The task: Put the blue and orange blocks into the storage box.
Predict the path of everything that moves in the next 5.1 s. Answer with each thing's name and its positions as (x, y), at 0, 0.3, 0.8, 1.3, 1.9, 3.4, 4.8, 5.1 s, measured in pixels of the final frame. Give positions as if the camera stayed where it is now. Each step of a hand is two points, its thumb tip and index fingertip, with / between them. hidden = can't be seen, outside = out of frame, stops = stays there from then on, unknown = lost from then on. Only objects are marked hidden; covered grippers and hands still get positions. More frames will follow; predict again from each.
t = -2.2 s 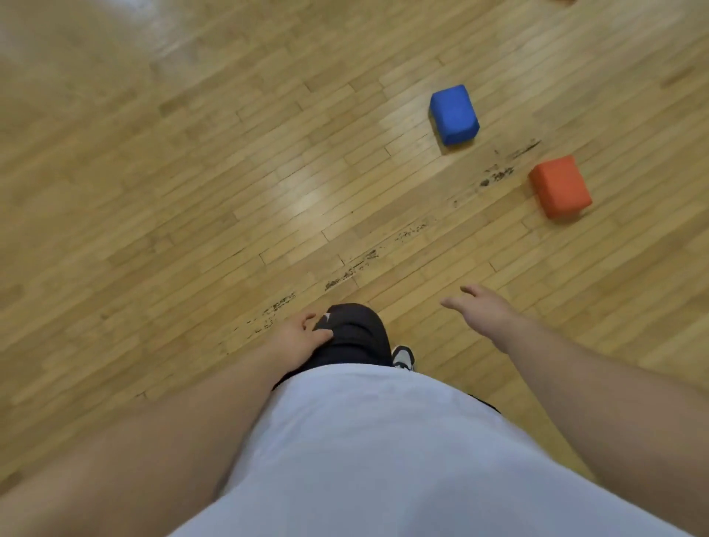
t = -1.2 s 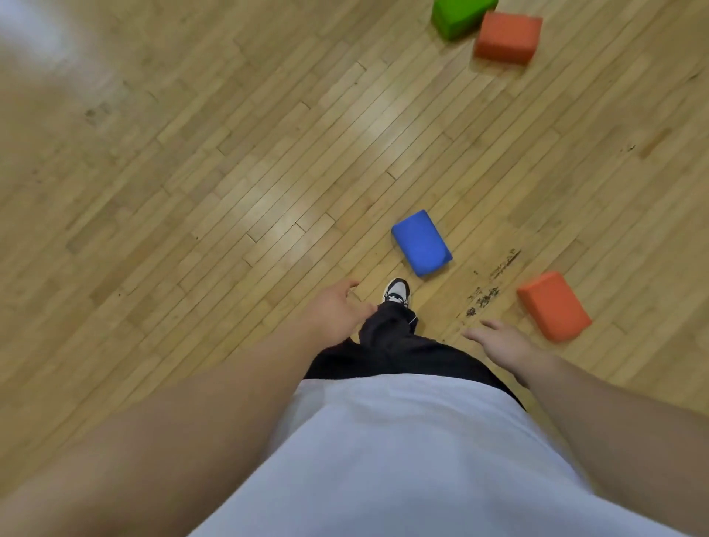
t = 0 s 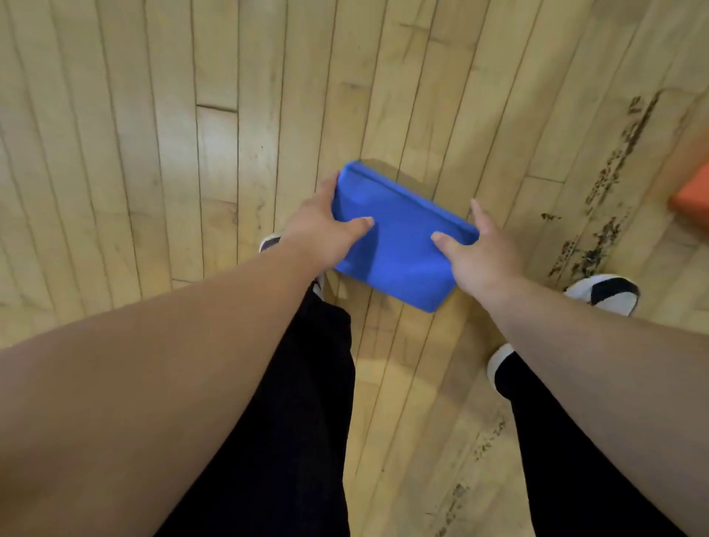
blue foam block: (401, 236) (506, 224) (701, 184) outside hidden hidden outside outside
orange foam block: (693, 197) (693, 197) (671, 209) (587, 264) outside outside outside outside
left hand: (366, 214)/(338, 169) (512, 204)/(500, 116) outside outside unknown
right hand: (437, 228)/(477, 196) (557, 209)/(608, 164) outside outside unknown

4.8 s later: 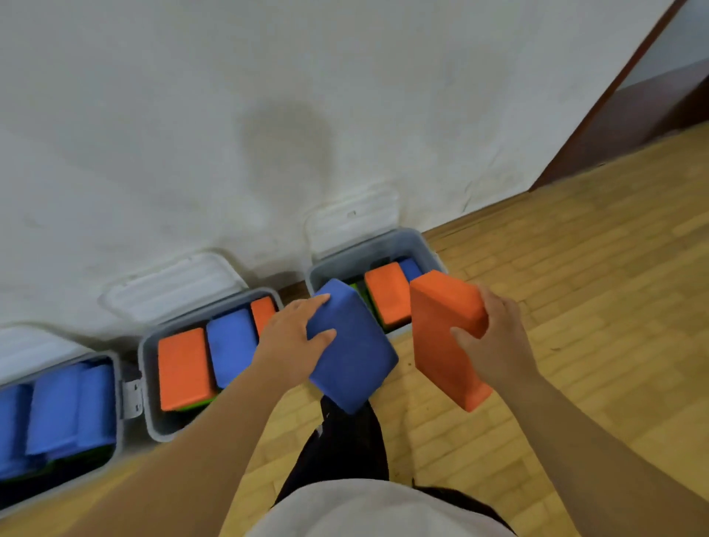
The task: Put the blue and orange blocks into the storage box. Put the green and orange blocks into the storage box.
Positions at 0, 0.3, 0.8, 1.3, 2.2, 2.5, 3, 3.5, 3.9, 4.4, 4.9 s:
blue foam block: (351, 344) (369, 284) (396, 285) (396, 288) (389, 284) stops
orange foam block: (450, 338) (442, 269) (425, 266) (420, 272) (427, 270) stops
left hand: (330, 330)/(325, 293) (355, 257)/(355, 238) (385, 260)/(386, 251) (386, 260)/(379, 252) (368, 295)/(339, 284) (385, 354)/(355, 367) outside outside outside unknown
right hand: (454, 329)/(479, 283) (442, 251)/(465, 218) (406, 247)/(413, 227) (402, 264)/(410, 244) (409, 264)/(413, 252) (416, 282)/(405, 260) outside/(358, 517) outside outside unknown

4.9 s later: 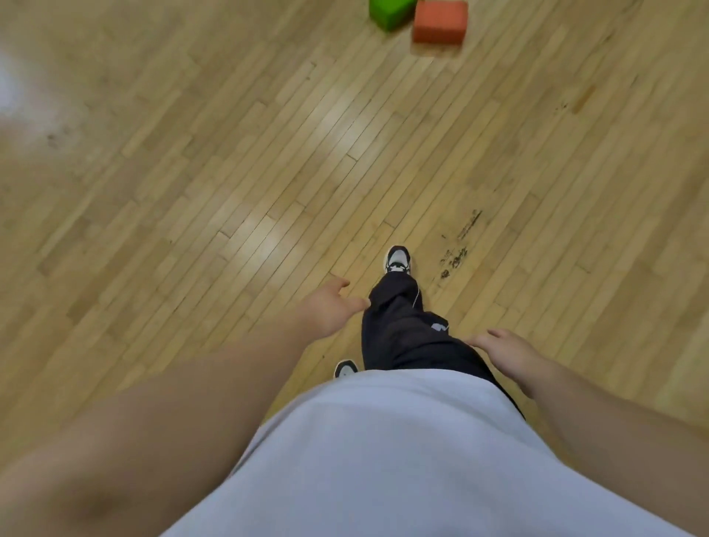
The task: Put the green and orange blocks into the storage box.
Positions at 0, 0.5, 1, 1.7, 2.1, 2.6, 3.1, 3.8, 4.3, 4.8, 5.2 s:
green foam block: (391, 10) (391, 10) (391, 10) (391, 10) (391, 10) outside outside outside outside outside outside
orange foam block: (440, 22) (440, 22) (440, 22) (440, 22) (440, 22) (434, 25) outside outside outside (623, 210) (694, 504)
left hand: (368, 297)/(348, 281) (322, 110)/(301, 132) outside outside outside outside outside outside outside outside outside
right hand: (461, 332)/(485, 328) (437, 66)/(454, 81) outside outside outside (443, 4)/(463, 15) outside outside outside (705, 213)/outside outside

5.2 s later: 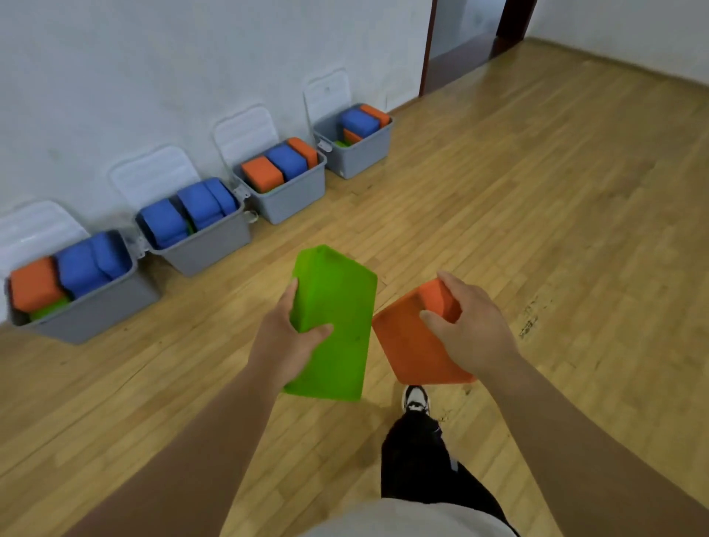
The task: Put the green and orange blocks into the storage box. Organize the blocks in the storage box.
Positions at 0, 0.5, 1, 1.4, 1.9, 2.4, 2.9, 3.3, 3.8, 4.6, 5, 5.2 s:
green foam block: (331, 323) (352, 165) (345, 87) (352, 71) (331, 70) (320, 121) (322, 128) (335, 129) stops
orange foam block: (422, 335) (414, 170) (396, 103) (396, 84) (365, 85) (350, 141) (341, 156) (340, 165) (338, 175) stops
left hand: (333, 322)/(291, 277) (354, 151)/(321, 132) (346, 75)/(327, 61) (353, 59)/(334, 51) (331, 57)/(312, 56) (320, 111)/(305, 113) (322, 119)/(307, 120) (330, 124)/(320, 126) (334, 130)/(322, 130) (359, 119)/(351, 117) stops
right hand: (425, 306)/(443, 266) (412, 124)/(420, 103) (392, 55)/(403, 41) (394, 42)/(399, 30) (358, 43)/(355, 37) (335, 108)/(329, 107) (339, 120)/(334, 118) (340, 119)/(335, 115) (345, 123)/(342, 121) (365, 116)/(365, 110) stops

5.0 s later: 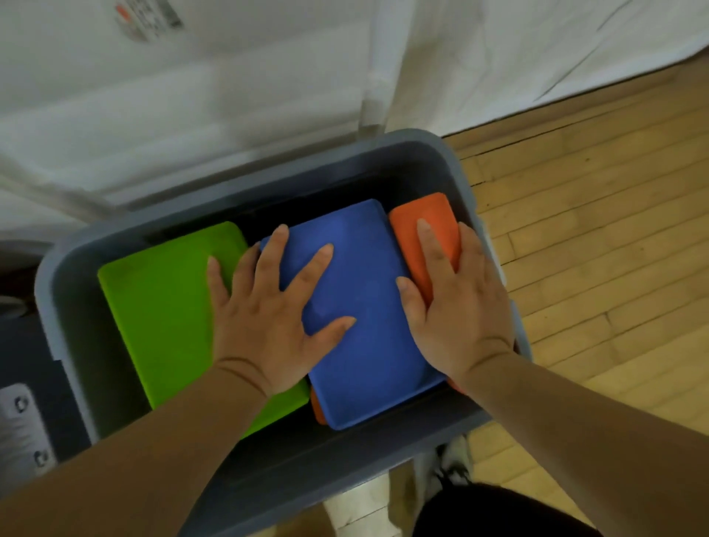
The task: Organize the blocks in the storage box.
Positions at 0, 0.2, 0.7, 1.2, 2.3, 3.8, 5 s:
blue foam block: (354, 310) (354, 310) (354, 310) (354, 310) (345, 327) (334, 357) (334, 357)
orange foam block: (435, 271) (435, 271) (431, 285) (520, 306) (189, 343) (203, 317) outside
blue foam block: hidden hidden hidden outside outside (460, 396) hidden
left hand: (346, 316)/(321, 247) (349, 315)/(321, 246) (350, 317)/(319, 249) (374, 353)/(337, 276) (280, 363)/(166, 277) (284, 334)/(213, 258) unknown
right hand: (405, 277)/(433, 218) (405, 278)/(432, 218) (411, 277)/(431, 223) (515, 320)/(596, 211) (355, 339)/(373, 246) (417, 288)/(441, 244) unknown

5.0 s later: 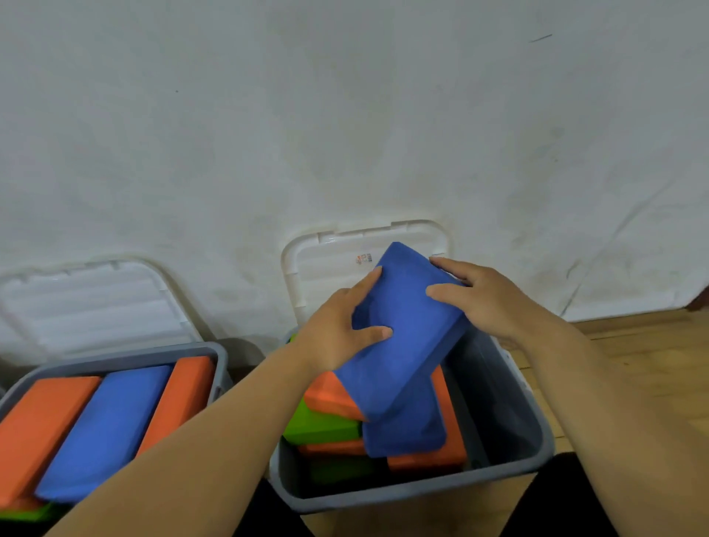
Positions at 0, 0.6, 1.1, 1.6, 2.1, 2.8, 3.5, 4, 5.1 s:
orange foam block: (332, 393) (352, 352) (354, 352) (355, 354) (355, 355) (474, 334) (472, 335) (488, 332) (507, 356)
blue foam block: (401, 327) (453, 330) (450, 337) (453, 353) (466, 363) stops
left hand: (389, 328)/(376, 267) (380, 349)/(368, 325) (381, 348)/(368, 324) (380, 351)/(367, 325) (368, 352)/(337, 326) (429, 396)/(415, 364) stops
right hand: (430, 291)/(428, 258) (451, 339)/(467, 314) (453, 339)/(460, 321) (451, 365)/(457, 349) (390, 386)/(396, 355) (481, 353)/(510, 303) (487, 381)/(518, 315) (501, 333)/(533, 299) (511, 332)/(515, 296)

